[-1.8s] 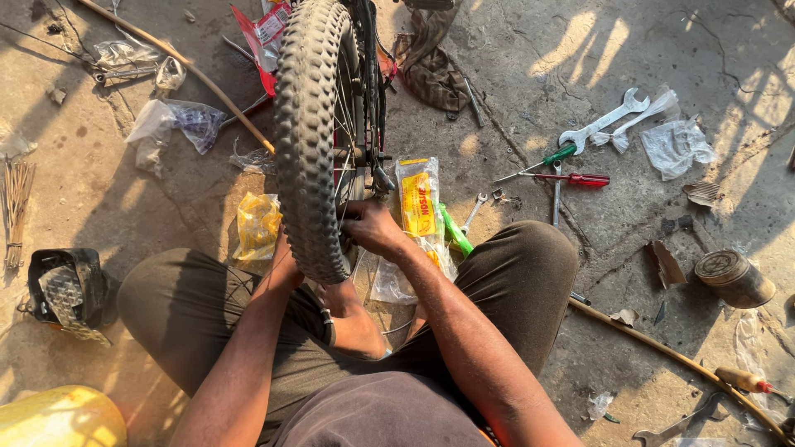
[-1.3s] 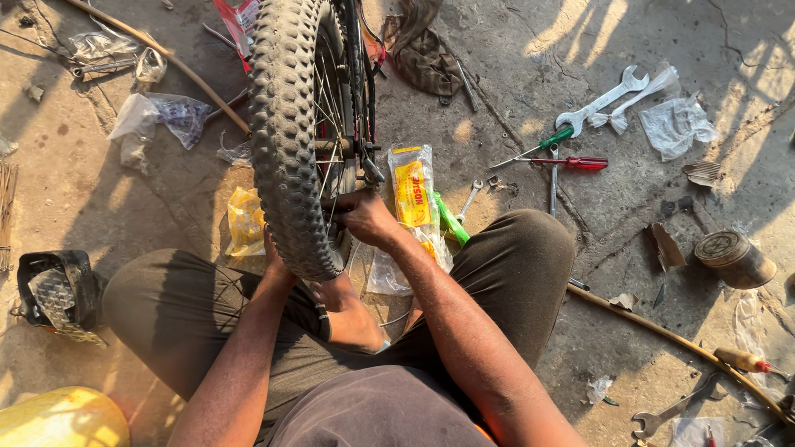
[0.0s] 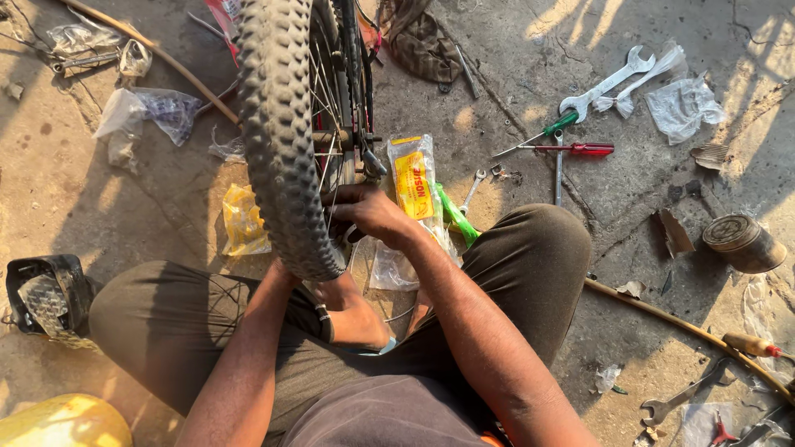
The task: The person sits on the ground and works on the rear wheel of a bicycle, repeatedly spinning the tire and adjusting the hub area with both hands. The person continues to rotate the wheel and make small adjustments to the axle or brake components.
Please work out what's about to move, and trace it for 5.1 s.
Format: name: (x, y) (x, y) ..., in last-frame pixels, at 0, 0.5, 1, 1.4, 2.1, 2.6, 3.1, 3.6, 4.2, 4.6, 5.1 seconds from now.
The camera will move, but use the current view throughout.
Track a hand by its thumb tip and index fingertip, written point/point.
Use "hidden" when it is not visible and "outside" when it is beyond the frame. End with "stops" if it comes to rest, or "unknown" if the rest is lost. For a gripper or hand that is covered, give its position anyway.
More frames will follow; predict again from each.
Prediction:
bicycle wheel with knobby tire: (291, 130) (298, 127) (299, 130) (309, 144) (320, 143) (330, 151) (335, 161) (309, 202) (320, 181) (300, 214) (303, 179)
small round metal spoke wrench: hidden hidden hidden hidden hidden hidden hidden (417, 187) (393, 124) (389, 125) (380, 130)
left hand: (319, 219)/(323, 215) (303, 213)/(310, 210) (308, 207)/(316, 201) (297, 218)/(316, 209) (327, 220)/(328, 211) (335, 215)/(333, 210) (273, 183)/(294, 182) (316, 159)/(272, 152) (293, 289)/(289, 269) (279, 288)/(252, 231) (333, 293)/(275, 252)
right hand: (331, 215)/(324, 203) (335, 212)/(338, 208) (348, 207)/(347, 203) (337, 214)/(328, 209) (351, 223)/(352, 218) (338, 225)/(340, 217) (377, 217)/(369, 203) (416, 194)/(412, 165) (404, 129)/(399, 110) (394, 125)/(390, 109) (382, 129)/(378, 114)

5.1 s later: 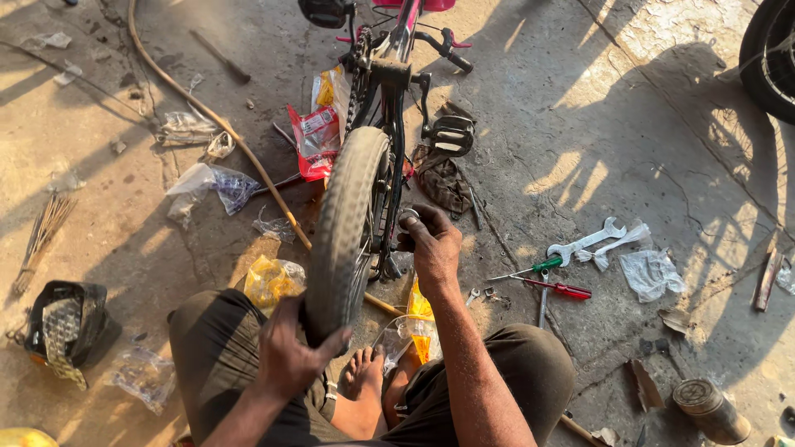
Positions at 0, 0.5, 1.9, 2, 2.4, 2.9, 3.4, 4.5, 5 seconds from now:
bicycle wheel with knobby tire: (349, 236) (342, 240) (354, 240) (356, 241) (369, 251) stops
small round metal spoke wrench: (409, 217) (413, 214) (386, 213) (383, 216) hidden hidden hidden hidden hidden
left hand: (349, 329)/(311, 288) (362, 202)/(330, 181) (373, 203)/(357, 195) (378, 201)/(359, 194) (399, 197)/(374, 190) (390, 210)/(368, 206) (391, 219)/(371, 218) (394, 201)/(376, 200) (395, 194)/(378, 201)
right hand: (411, 217)/(409, 206) (416, 214)/(415, 203) (389, 221)/(388, 210) (385, 224)/(386, 212) (390, 225)/(384, 206) (381, 221)/(369, 214) (380, 233)/(367, 218) (385, 222)/(377, 215) (389, 225)/(380, 212)

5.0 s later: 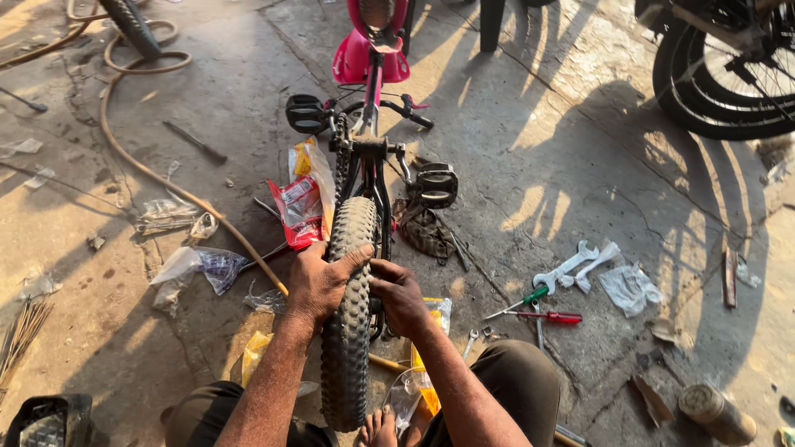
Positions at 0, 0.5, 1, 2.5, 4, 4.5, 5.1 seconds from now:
left hand: (368, 252)/(354, 260) (369, 265)/(355, 268) (372, 280)/(371, 264) (356, 266)/(341, 267) (359, 301)/(332, 282) (366, 304)/(333, 280) (363, 285)/(347, 271)
right hand: (368, 279)/(359, 267) (360, 285)/(350, 271) (366, 295)/(354, 281) (355, 282)/(347, 273) (357, 261)/(346, 255) (354, 268)/(355, 259) (361, 273)/(356, 265)

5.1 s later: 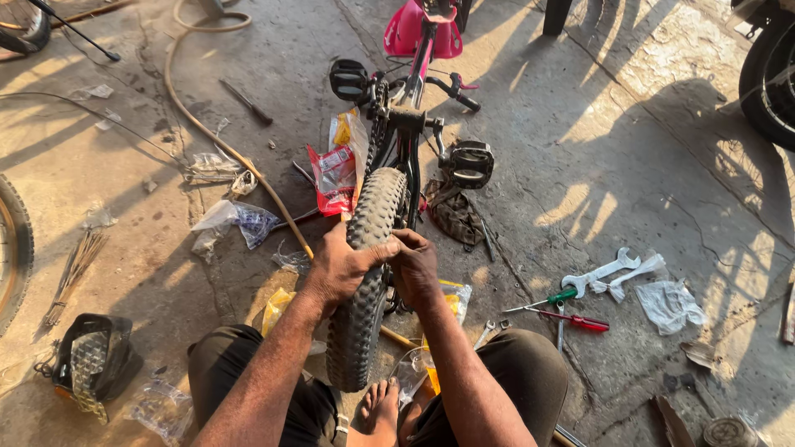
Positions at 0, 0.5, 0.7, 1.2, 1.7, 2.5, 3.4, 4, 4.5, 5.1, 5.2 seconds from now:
small round metal spoke wrench: hidden hidden hidden hidden hidden (441, 204) (441, 200) (439, 202) (420, 220) stops
left hand: (393, 244)/(379, 232) (393, 255)/(373, 237) (394, 253)/(377, 241) (394, 267)/(373, 244) (400, 273)/(376, 248) (342, 387)/(333, 374) (309, 322)/(313, 309) (345, 352)/(328, 322) (351, 341)/(332, 320) (353, 323)/(329, 306) (352, 324)/(328, 306)
right hand: (391, 240)/(387, 232) (387, 244)/(385, 237) (389, 244)/(391, 226) (383, 248)/(376, 234) (392, 245)/(382, 237) (440, 206)/(440, 208) (442, 202)/(443, 205) (436, 205)/(437, 208) (416, 220)/(420, 227) stops

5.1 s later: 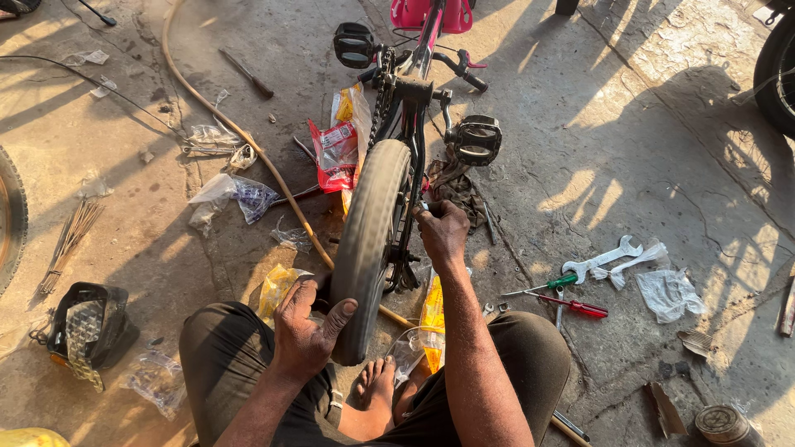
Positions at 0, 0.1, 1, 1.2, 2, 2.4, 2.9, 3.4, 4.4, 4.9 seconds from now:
bicycle wheel with knobby tire: (371, 251) (371, 251) (369, 249) (370, 252) (368, 250) (368, 254) (369, 260) (372, 265) (372, 267) (371, 251)
left hand: (355, 306)/(331, 288) (354, 307)/(330, 288) (391, 170)/(363, 197) (402, 155)/(370, 183) (389, 219)/(367, 203) (395, 205)/(391, 193) (403, 216)/(393, 200) (404, 220)/(383, 209) (403, 216)/(397, 200) (393, 223)/(384, 203)
right hand: (417, 208)/(421, 215) (417, 209)/(421, 215) (422, 206)/(427, 214) (423, 206)/(428, 214) (388, 222)/(386, 219) (390, 211)/(384, 205) (402, 213)/(393, 202) (398, 224)/(390, 209) (400, 217)/(391, 206) (394, 218)/(390, 220)

